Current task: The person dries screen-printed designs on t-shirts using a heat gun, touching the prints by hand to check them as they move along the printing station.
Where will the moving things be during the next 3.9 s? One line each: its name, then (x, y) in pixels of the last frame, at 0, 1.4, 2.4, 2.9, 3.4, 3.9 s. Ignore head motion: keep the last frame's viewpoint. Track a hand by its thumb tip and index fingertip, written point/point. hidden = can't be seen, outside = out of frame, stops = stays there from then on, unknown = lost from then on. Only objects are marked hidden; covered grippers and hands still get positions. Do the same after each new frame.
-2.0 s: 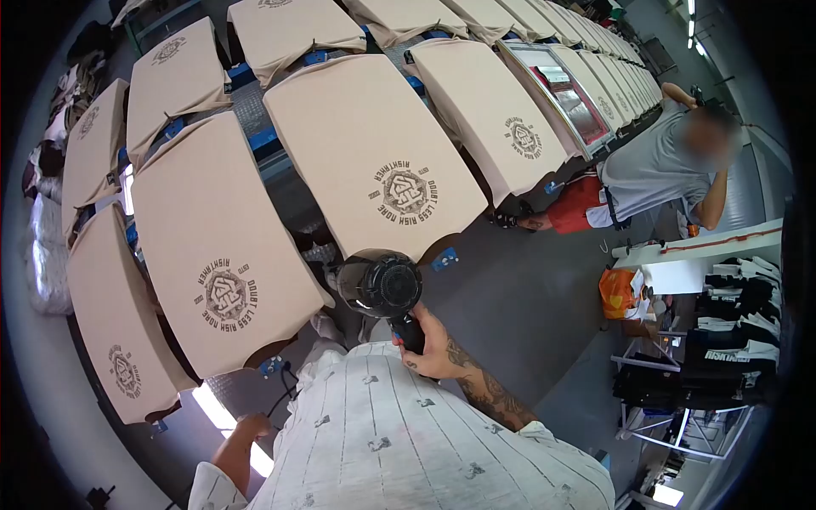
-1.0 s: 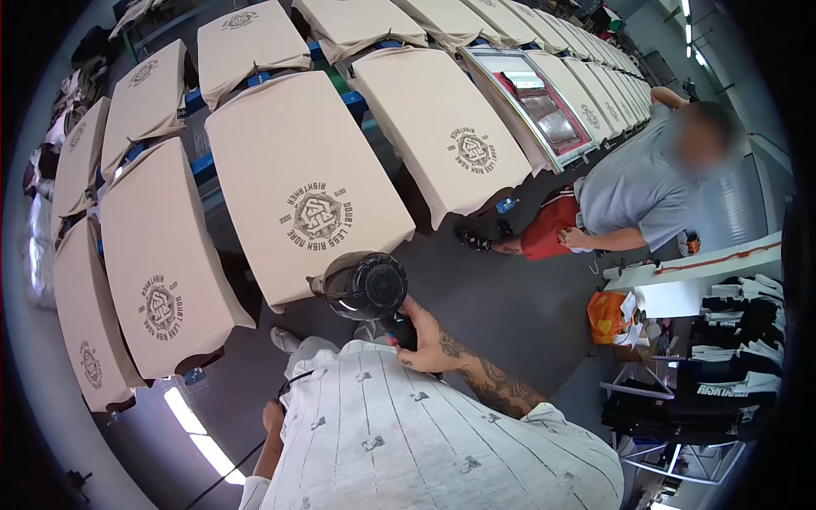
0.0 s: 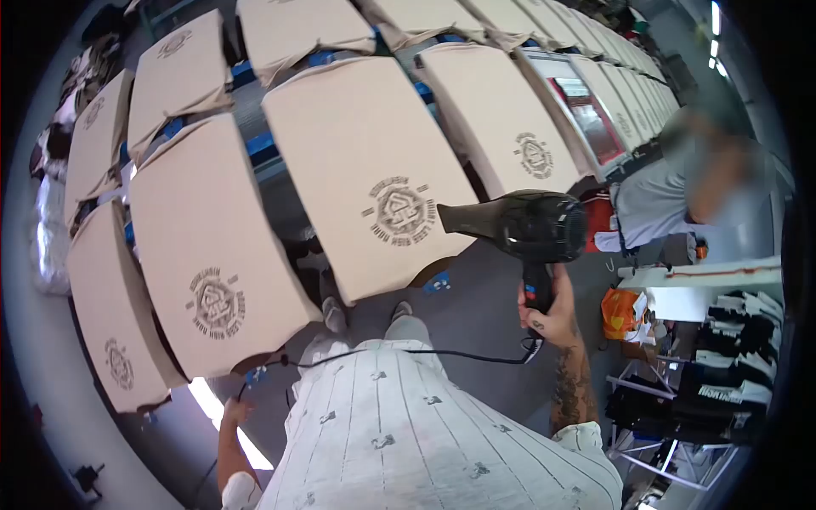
black hair dryer: (533, 229) (441, 164) (448, 162) (487, 186) (493, 148) (405, 172)
black power cord: (286, 362) (334, 396) stops
left hand: (249, 403)/(249, 406) (355, 274)/(335, 256) (365, 252)/(344, 232) (388, 285)/(364, 275) (339, 269)/(315, 263) (347, 254)/(331, 237)
right hand: (527, 311)/(541, 244) (454, 188)/(448, 200) (467, 177)/(454, 194) (508, 200)/(493, 211) (510, 163)/(493, 175) (427, 187)/(423, 207)

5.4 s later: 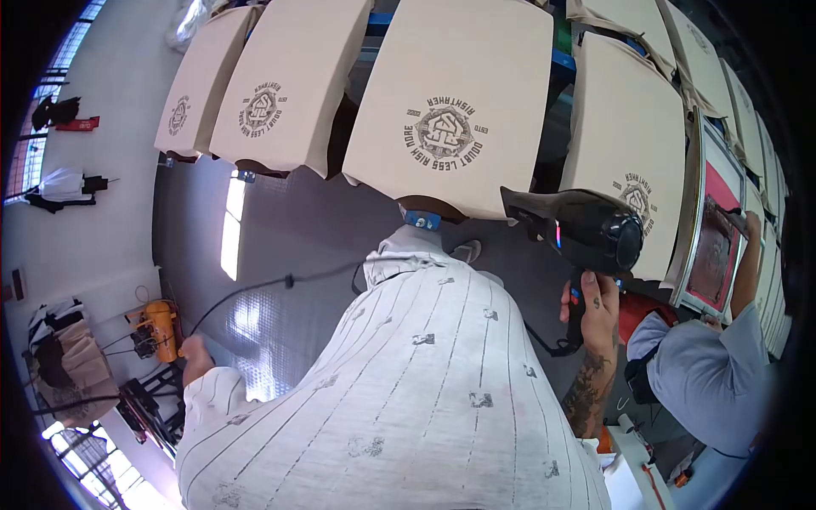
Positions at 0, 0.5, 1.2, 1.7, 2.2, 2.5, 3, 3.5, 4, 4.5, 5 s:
black hair dryer: (587, 232) (601, 178) (437, 93) (472, 109) (507, 127) (597, 186) (698, 270) (693, 173) (694, 179) (712, 220) (699, 246)
black power cord: (288, 280) (347, 209) (325, 213) (431, 192) stops
left hand: (207, 320)/(216, 316) (213, 252)/(222, 256) (339, 201)/(338, 204) (378, 145)/(376, 121) (443, 127)/(434, 100) (479, 130)/(462, 98) (490, 139)/(468, 107) (470, 100)/(446, 74) (496, 104)/(477, 79) (588, 215)/(593, 189) (592, 239)/(592, 213)
right hand: (589, 268)/(571, 269) (599, 219)/(593, 196) (433, 126)/(446, 113) unknown

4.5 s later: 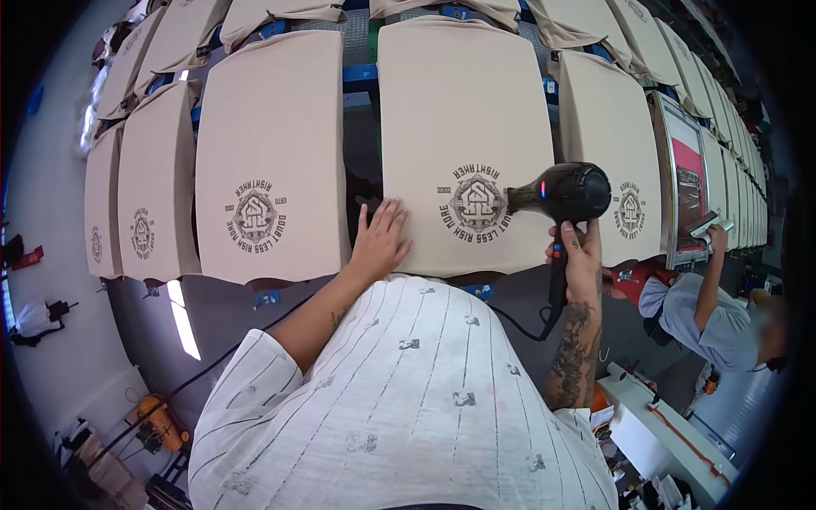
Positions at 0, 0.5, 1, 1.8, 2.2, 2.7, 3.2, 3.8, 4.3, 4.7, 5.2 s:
black hair dryer: (569, 195) (544, 243) (577, 195) (571, 175) (521, 186) (534, 199) (542, 226) (542, 199) (500, 153) (563, 179) (543, 226)
left hand: (406, 241)/(403, 211) (421, 262)/(410, 237) (422, 246)/(409, 222) (412, 225)/(403, 200) (415, 221)/(409, 195) (420, 233)/(412, 205) (438, 239)/(426, 212) (435, 241)/(423, 215) (409, 226)/(396, 203) (421, 225)/(411, 201) (437, 235)/(428, 210)
right hand: (564, 222)/(570, 205) (550, 273)/(546, 256) (577, 223)/(575, 207) (567, 198)/(572, 183) (525, 218)/(525, 205) (545, 222)/(537, 215) (564, 243)/(545, 239) (566, 213)/(545, 214) (536, 166)/(501, 175) (593, 196)/(559, 199) (577, 242)/(542, 244)

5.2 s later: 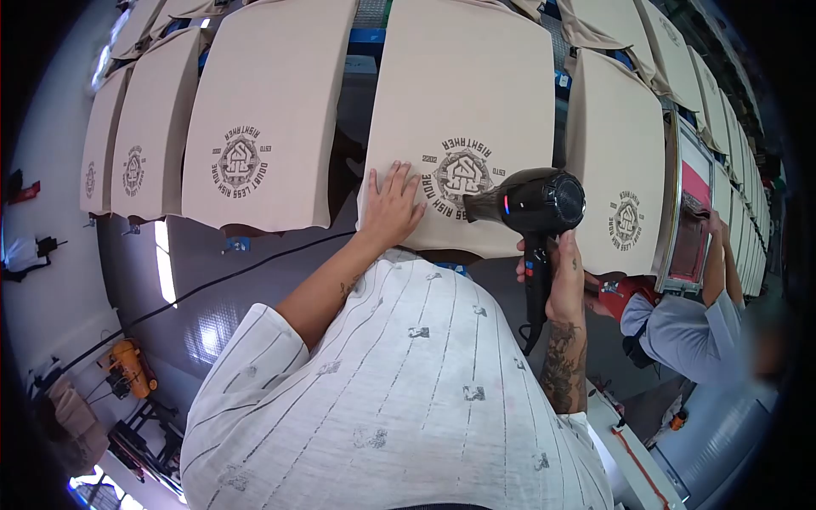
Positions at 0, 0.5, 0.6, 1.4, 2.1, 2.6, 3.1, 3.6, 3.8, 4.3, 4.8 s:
black hair dryer: (537, 205) (527, 174) (559, 180) (504, 137) (508, 189) (584, 226) (661, 296) (677, 234) (687, 215) (680, 225) (688, 271)
black power cord: (236, 273) (236, 273) (236, 273) (236, 273) (236, 273) (236, 273) (236, 273) (236, 273) (236, 273) (321, 291) (427, 332)
left hand: (422, 205)/(416, 176) (410, 201)/(404, 172) (412, 199)/(407, 170) (413, 194)/(410, 164) (417, 193)/(413, 164) (473, 183)/(465, 153) (496, 167)/(475, 135) (498, 168)/(478, 138) (482, 163)/(456, 135) (354, 297)/(349, 305) (497, 307)/(486, 304)
right hand: (572, 229)/(533, 227) (568, 198)/(526, 199) (595, 204)/(552, 207) (551, 154)/(508, 163) (551, 215)/(508, 213) (610, 256)/(574, 243) (671, 317)/(650, 303) (694, 257)/(671, 245) (703, 237)/(681, 225) (696, 245)/(672, 239) (697, 286)/(679, 281)

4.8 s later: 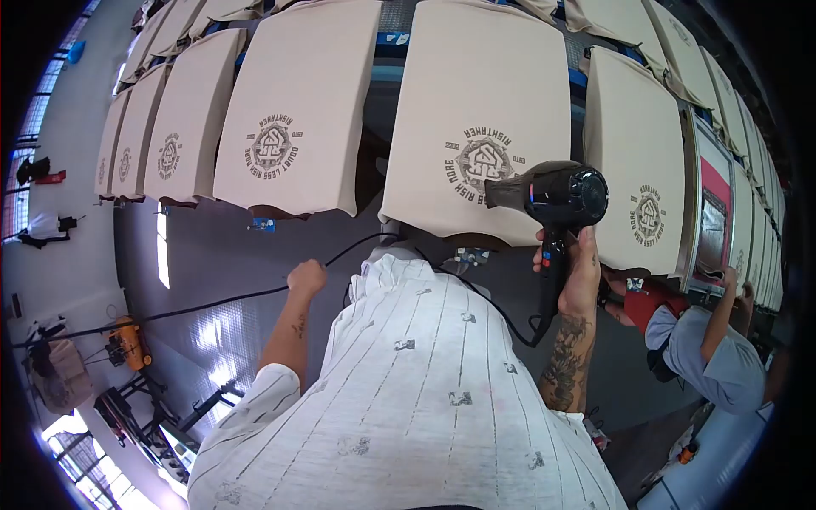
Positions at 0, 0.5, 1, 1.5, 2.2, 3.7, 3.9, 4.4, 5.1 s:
black hair dryer: (560, 198) (599, 164) (554, 118) (521, 128) (609, 170) (505, 138) (554, 170) (574, 166) (536, 92)
black power cord: (274, 291) (296, 311) stops
left hand: (323, 269)/(319, 267) (542, 436)/(596, 431) (462, 468)/outside (522, 304)/(533, 294) (423, 201)/(407, 174) (431, 194)/(418, 168) (443, 209)/(428, 184) (448, 219)/(432, 195) (425, 183)/(414, 158)
right hand: (590, 224)/(550, 220) (624, 187)/(589, 185) (588, 142)/(547, 143) (563, 147)/(525, 149) (617, 190)/(602, 188) (515, 159)/(510, 162) (565, 192)/(554, 188) (586, 186)/(573, 184) (543, 104)/(540, 112)

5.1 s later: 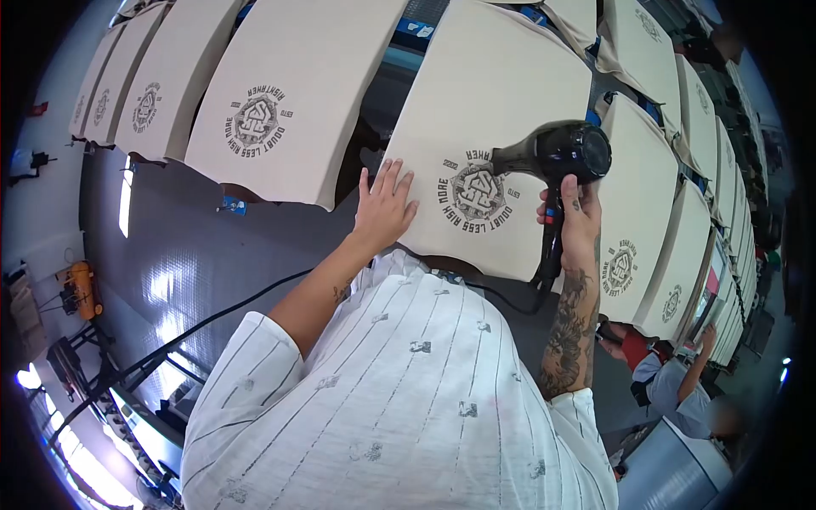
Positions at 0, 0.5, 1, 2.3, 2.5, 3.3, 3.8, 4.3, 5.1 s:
black hair dryer: (562, 154) (570, 184) (553, 226) (688, 297) (688, 269) (671, 298) (686, 312) (689, 269) (682, 284)
black power cord: (249, 300) (249, 300) (249, 300) (249, 300) (249, 300) (249, 300) (249, 300) (249, 300) (348, 315)
left hand: (415, 204)/(409, 174) (427, 212)/(428, 182) (447, 208)/(444, 174) (519, 195)/(503, 161) (512, 174)/(492, 141) (575, 256)/(576, 228) (587, 307)/(591, 285) (589, 281)/(594, 258) (389, 335)/(379, 347)
right hand: (567, 173)/(558, 173) (573, 203)/(561, 201) (555, 255)/(546, 244) (689, 308)/(681, 303) (690, 284)/(681, 278) (682, 315)/(664, 309) (695, 327)/(678, 317) (702, 286)/(679, 278) (696, 300)/(674, 292)

